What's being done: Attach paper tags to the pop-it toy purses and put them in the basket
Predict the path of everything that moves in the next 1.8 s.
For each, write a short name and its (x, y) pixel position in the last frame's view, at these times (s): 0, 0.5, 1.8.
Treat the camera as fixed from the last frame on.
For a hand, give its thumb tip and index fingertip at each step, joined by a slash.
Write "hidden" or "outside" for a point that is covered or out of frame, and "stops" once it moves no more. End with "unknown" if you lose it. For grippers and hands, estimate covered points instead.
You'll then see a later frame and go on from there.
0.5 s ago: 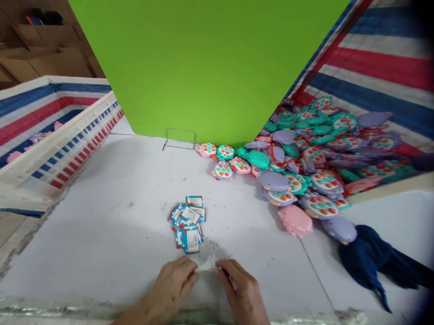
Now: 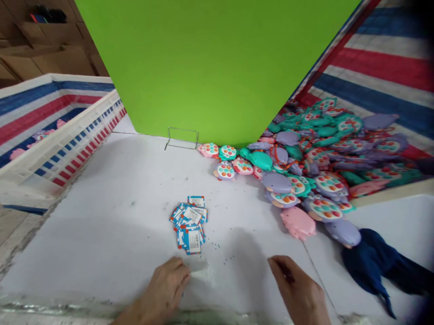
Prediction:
left hand: (189, 277)/(190, 286) (213, 266)/(214, 290) (192, 250)/(197, 228)
right hand: (268, 261)/(268, 263) (222, 281)/(217, 287) (200, 237)/(191, 244)

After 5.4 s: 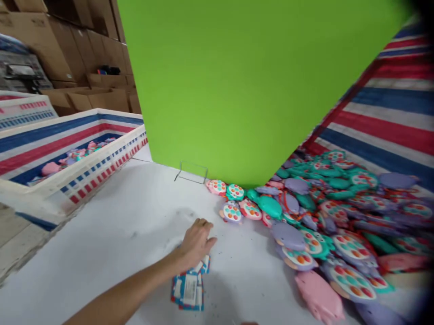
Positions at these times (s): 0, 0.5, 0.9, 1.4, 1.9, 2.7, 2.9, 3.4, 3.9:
purple pop-it toy purse: (231, 212) (231, 212) (239, 209) (243, 284) (244, 286) (240, 300) (235, 301) (257, 294) hidden
blue and white paper tag: hidden hidden hidden (261, 318) outside (248, 299) (249, 297) (251, 312) outside
left hand: (213, 241)/(215, 234) (226, 196)/(223, 197) (235, 198)/(233, 200) (247, 263)/(245, 270) (251, 304)/(249, 313) (247, 281)/(239, 295) (243, 280)/(236, 292) (260, 299)/(260, 314) (264, 305)/(273, 320)

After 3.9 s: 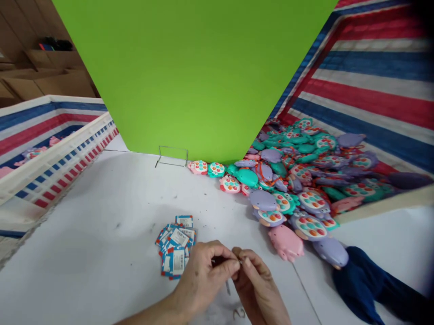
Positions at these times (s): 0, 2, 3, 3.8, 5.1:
right hand: (243, 260)/(241, 260) (268, 317)/(259, 301) (192, 321)/(188, 324) (179, 302)/(186, 324) (184, 265)/(172, 270)

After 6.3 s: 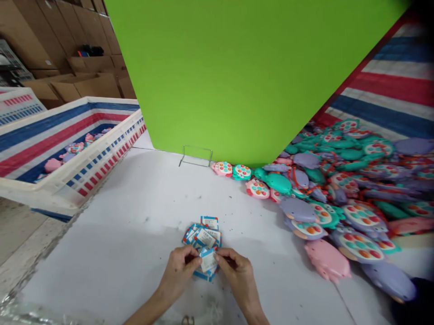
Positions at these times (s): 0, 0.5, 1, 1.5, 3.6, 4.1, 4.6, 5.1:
purple pop-it toy purse: (298, 209) (298, 209) (298, 209) (298, 209) (298, 209) (292, 208) (281, 236) (275, 255)
blue and white paper tag: (208, 260) (212, 259) (211, 260) (215, 264) hidden hidden (300, 301) (277, 310)
left hand: (201, 259)/(199, 265) (208, 258)/(208, 263) (207, 262)/(208, 271) (213, 269)/(211, 279) unknown
right hand: (215, 254)/(214, 259) (224, 253)/(222, 257) (220, 260)/(220, 273) (223, 267)/(226, 279) unknown

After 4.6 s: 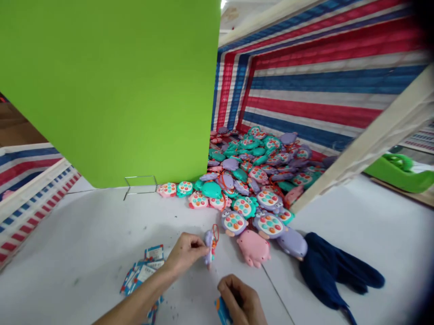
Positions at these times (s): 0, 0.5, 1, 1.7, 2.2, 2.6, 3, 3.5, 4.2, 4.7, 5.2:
purple pop-it toy purse: (210, 246) (197, 271) (192, 276) (186, 283) (179, 284) (171, 286) (165, 280) (165, 282) (162, 290) (46, 266) outside
blue and white paper tag: (223, 311) outside outside outside outside (180, 319) hidden hidden hidden hidden hidden
left hand: (208, 248)/(206, 256) (196, 284)/(196, 297) (189, 294)/(190, 308) (182, 284)/(185, 304) (174, 284)/(177, 301) (174, 293)/(177, 309) (179, 303)/(187, 319) (182, 304)/(189, 324) (178, 312)/outside (112, 261)/(113, 274) outside
right hand: (215, 279)/(222, 299) (198, 291)/(202, 311) (190, 298)/(191, 318) (199, 301)/(196, 315) (205, 320)/outside (201, 307)/(202, 312) (191, 295)/(187, 295) (189, 302)/(187, 298) (176, 319)/outside unknown

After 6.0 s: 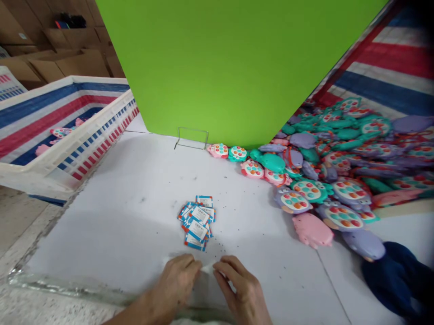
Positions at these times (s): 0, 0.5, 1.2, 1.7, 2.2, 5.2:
thin clear plastic tag fastener: hidden hidden (224, 247) (243, 254) (217, 255) hidden
left hand: (196, 272)/(201, 278) (196, 278)/(199, 287) (224, 268)/(226, 293) (198, 237)/(206, 232) (194, 230)/(194, 236) unknown
right hand: (217, 271)/(210, 271) (266, 256)/(267, 258) (224, 250)/(218, 253) (240, 256)/(241, 271) (217, 256)/(217, 271) unknown

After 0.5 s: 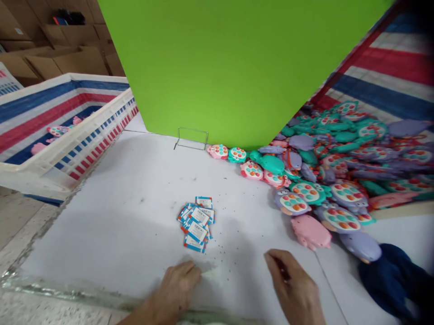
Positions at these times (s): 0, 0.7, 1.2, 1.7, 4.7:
thin clear plastic tag fastener: hidden (225, 249) (244, 257) (218, 258) hidden
left hand: (195, 281)/(199, 290) (224, 271)/(227, 297) (198, 239)/(206, 234) (194, 232)/(194, 239) unknown
right hand: (266, 259)/(267, 261) (224, 253)/(218, 256) (241, 259)/(241, 274) (217, 259)/(218, 274) unknown

